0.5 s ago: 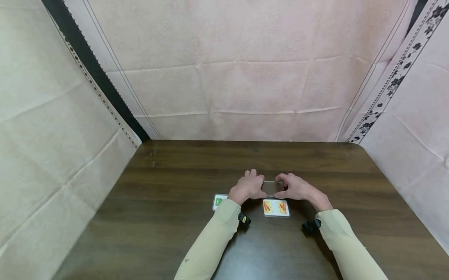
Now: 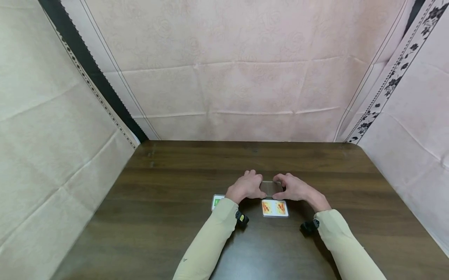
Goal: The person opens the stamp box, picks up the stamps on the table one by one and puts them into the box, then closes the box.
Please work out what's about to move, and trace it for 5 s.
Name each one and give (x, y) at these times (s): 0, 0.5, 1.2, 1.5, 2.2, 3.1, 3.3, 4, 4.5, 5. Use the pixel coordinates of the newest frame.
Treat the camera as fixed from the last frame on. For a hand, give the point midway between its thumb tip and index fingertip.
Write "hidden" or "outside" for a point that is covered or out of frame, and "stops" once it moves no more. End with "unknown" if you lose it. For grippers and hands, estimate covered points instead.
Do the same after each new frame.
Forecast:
clear plastic box lid: (271, 188) (271, 188) (272, 191) (273, 194) (274, 199) (274, 205) stops
left hand: (262, 190) (263, 190) (264, 194) (264, 196) (265, 200) (265, 204) (265, 205) (266, 208) stops
right hand: (271, 189) (272, 189) (274, 194) (275, 196) (277, 201) (277, 206) (276, 207) stops

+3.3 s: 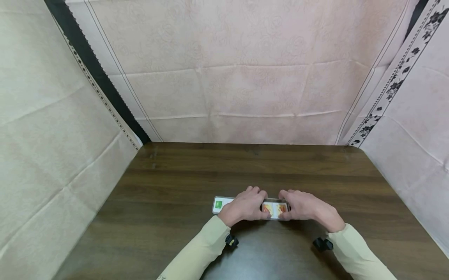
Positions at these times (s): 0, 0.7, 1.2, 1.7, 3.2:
left hand: (267, 207) (267, 210) (266, 211) (267, 211) (253, 196)
right hand: (277, 209) (278, 211) (278, 212) (278, 212) (285, 203)

